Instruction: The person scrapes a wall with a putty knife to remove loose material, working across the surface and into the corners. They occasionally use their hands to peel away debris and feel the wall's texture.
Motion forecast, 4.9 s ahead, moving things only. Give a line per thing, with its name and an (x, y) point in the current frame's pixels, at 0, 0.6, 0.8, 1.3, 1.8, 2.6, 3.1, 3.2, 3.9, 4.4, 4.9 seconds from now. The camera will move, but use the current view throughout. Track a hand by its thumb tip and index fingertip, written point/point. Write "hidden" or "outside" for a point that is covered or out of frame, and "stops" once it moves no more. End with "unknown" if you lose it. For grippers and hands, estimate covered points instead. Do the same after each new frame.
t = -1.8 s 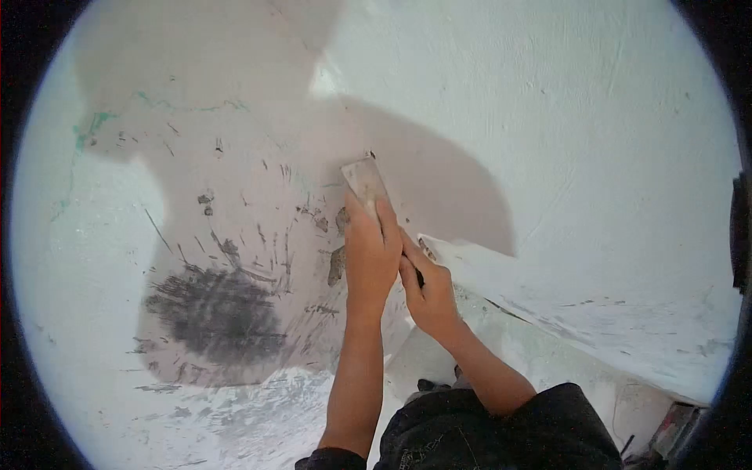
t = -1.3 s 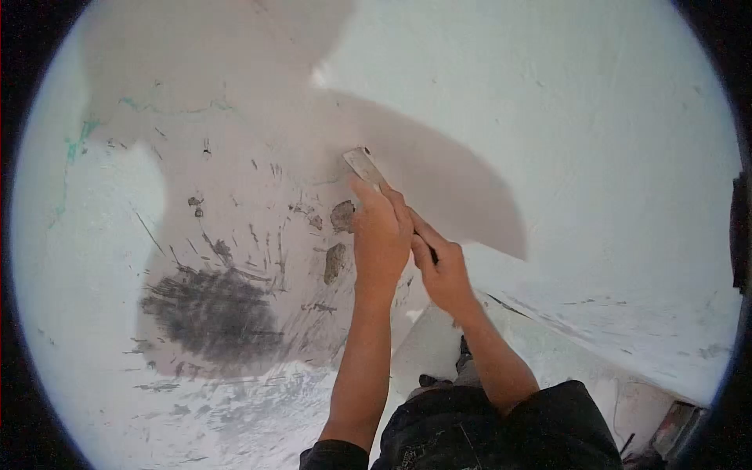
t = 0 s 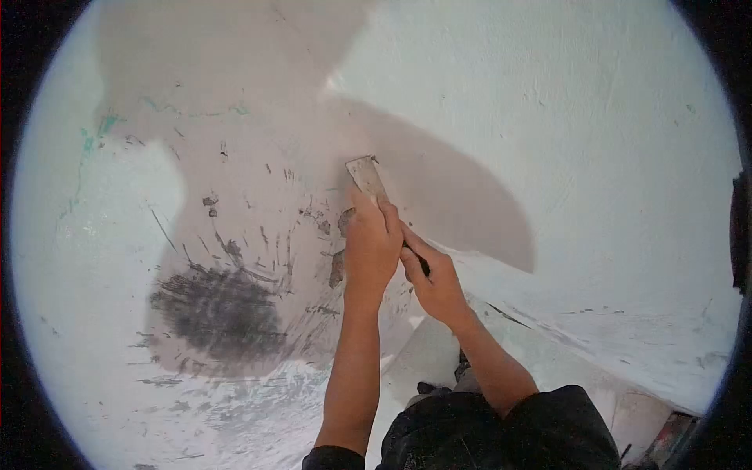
metal putty knife with black handle: (378, 199) (383, 198) (371, 199) (405, 195) (401, 203) (390, 207) (388, 217) (390, 230) (395, 332) (381, 327) (381, 279)
left hand: (387, 198)/(363, 191) (390, 197)/(369, 193) (384, 201)/(357, 191) (414, 201)/(384, 182) (415, 212)/(379, 188) (401, 214)/(369, 188) (388, 219)/(394, 230) (380, 227)/(391, 233) (369, 334)/(381, 329) (347, 307)/(365, 292) (346, 260)/(368, 244)
right hand: (401, 254)/(399, 222) (399, 256)/(402, 223) (397, 255)/(397, 223) (425, 238)/(402, 230) (420, 242)/(398, 236) (398, 253)/(391, 233) (422, 260)/(414, 228) (421, 268)/(415, 232) (447, 340)/(434, 311) (410, 364)/(404, 331) (411, 316)/(414, 293)

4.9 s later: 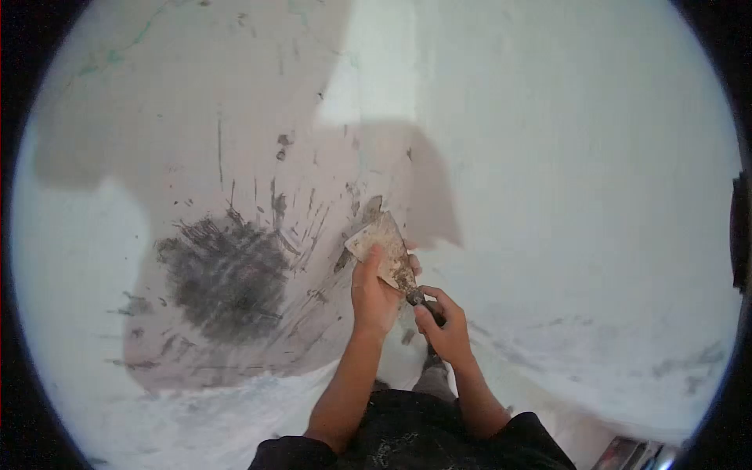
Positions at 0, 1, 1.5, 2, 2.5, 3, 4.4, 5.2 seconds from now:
metal putty knife with black handle: (397, 269) (408, 232) (407, 227) (408, 217) (403, 224) (405, 225) stops
left hand: (373, 244)/(393, 233) (400, 252)/(386, 229) (385, 235)/(401, 199) (383, 225)/(400, 190) (380, 229)/(397, 195) (380, 231)/(399, 193) (390, 220)/(404, 188) (387, 232)/(396, 206)
right hand: (418, 308)/(419, 288) (441, 268)/(427, 239) (425, 265)/(417, 240) (423, 252)/(415, 229) (419, 256)/(411, 234) (421, 256)/(413, 233) (421, 251)/(412, 230) (433, 242)/(425, 248)

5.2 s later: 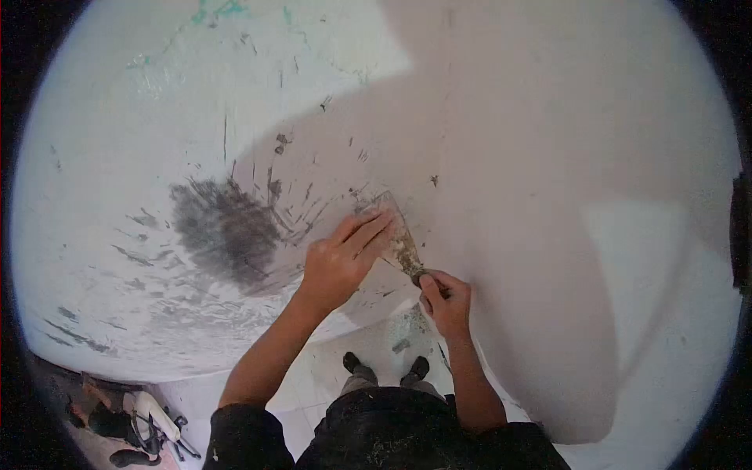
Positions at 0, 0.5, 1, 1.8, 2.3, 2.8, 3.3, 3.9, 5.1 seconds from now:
metal putty knife with black handle: (403, 249) (411, 258) (398, 255) (378, 237) (377, 226) (373, 245) (368, 209) (373, 224) (370, 237)
left hand: (374, 246)/(391, 227) (372, 294)/(369, 274) (387, 241)/(410, 240) (365, 218)/(385, 228) (363, 211)/(384, 227) (362, 219)/(384, 226) (360, 195)/(381, 209) (367, 193)/(384, 207) (365, 211)/(381, 232)
right hand: (423, 273)/(417, 275) (427, 291)/(412, 295) (412, 300)/(416, 282) (402, 293)/(408, 277) (400, 291)/(406, 275) (397, 296)/(402, 282) (396, 278)/(404, 261) (396, 283)/(404, 267) (392, 288)/(399, 275)

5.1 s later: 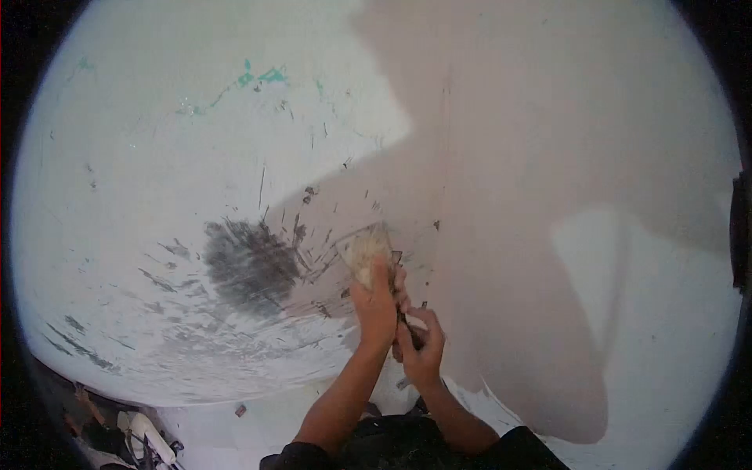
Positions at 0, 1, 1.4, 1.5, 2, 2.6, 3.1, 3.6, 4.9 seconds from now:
metal putty knife with black handle: (382, 275) (379, 264) (377, 277) (381, 270) (382, 251) (328, 348) (313, 373) hidden (295, 385)
left hand: (378, 252)/(392, 271) (378, 244)/(397, 253) (373, 254)/(395, 257) (375, 247)/(396, 250) (383, 234)/(406, 240) (310, 332)/(332, 339) (289, 360)/(319, 348) unknown
right hand: (401, 320)/(407, 308) (406, 324)/(407, 308) (402, 332)/(404, 319) (403, 322)/(406, 309) (410, 314)/(412, 301) (358, 365)/(354, 351) (352, 393)/(338, 387) unknown

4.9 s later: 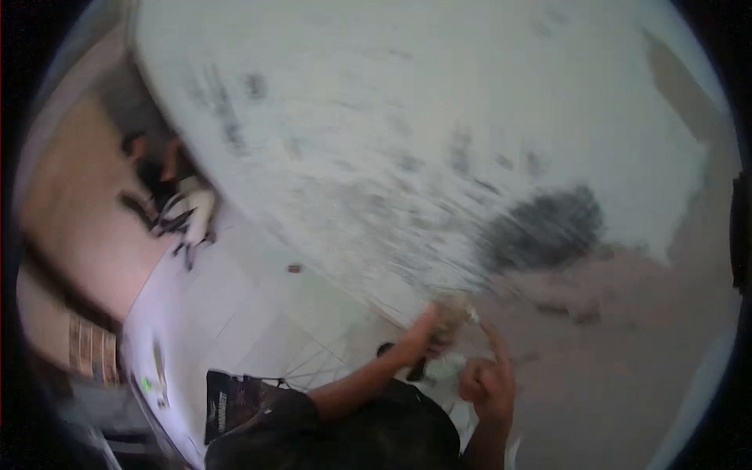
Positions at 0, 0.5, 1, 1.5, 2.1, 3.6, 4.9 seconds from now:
metal putty knife with black handle: (438, 333) (452, 337) (508, 371) (489, 407) (533, 323) (580, 313) (604, 333)
left hand: (428, 302)/(455, 322) (446, 308)/(469, 329) (508, 340)/(517, 341) (513, 370)/(529, 392) (446, 336)/(458, 342) (490, 356)/(499, 356) (601, 326)/(605, 306)
right hand: (487, 369)/(482, 328) (471, 393)/(482, 347) (501, 420)/(524, 391) (479, 427)/(495, 407) (516, 361)/(537, 356) (535, 358)/(554, 357) (565, 385)/(601, 363)

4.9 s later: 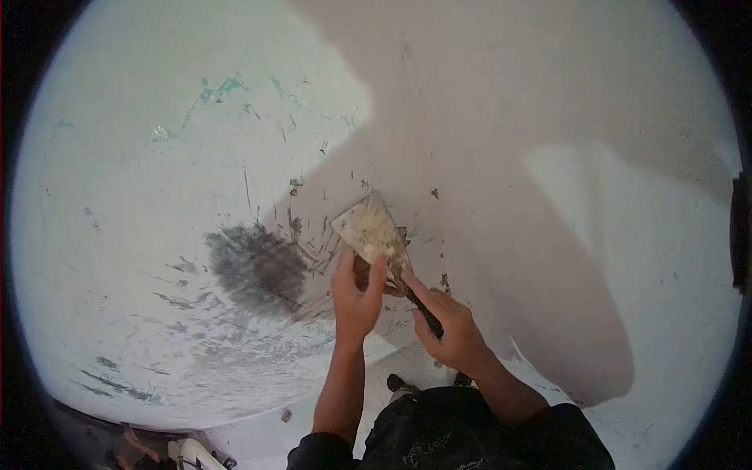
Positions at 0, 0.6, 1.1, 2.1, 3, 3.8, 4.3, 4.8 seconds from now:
metal putty knife with black handle: (385, 253) (378, 233) (380, 230) (376, 214) (368, 225) (372, 216) (374, 225) (367, 223)
left hand: (372, 255)/(364, 235) (358, 202)/(364, 198) (352, 200)/(350, 190) (357, 190)/(350, 179) (347, 185)/(338, 175) (354, 185)/(344, 174) (345, 186)/(342, 177) (345, 179)/(341, 171)
right hand: (415, 318)/(412, 273) (410, 300)/(404, 254) (406, 298)/(399, 254) (405, 285)/(396, 240) (397, 286)/(391, 242) (403, 284)/(394, 239) (404, 288)/(395, 242) (397, 284)/(390, 236)

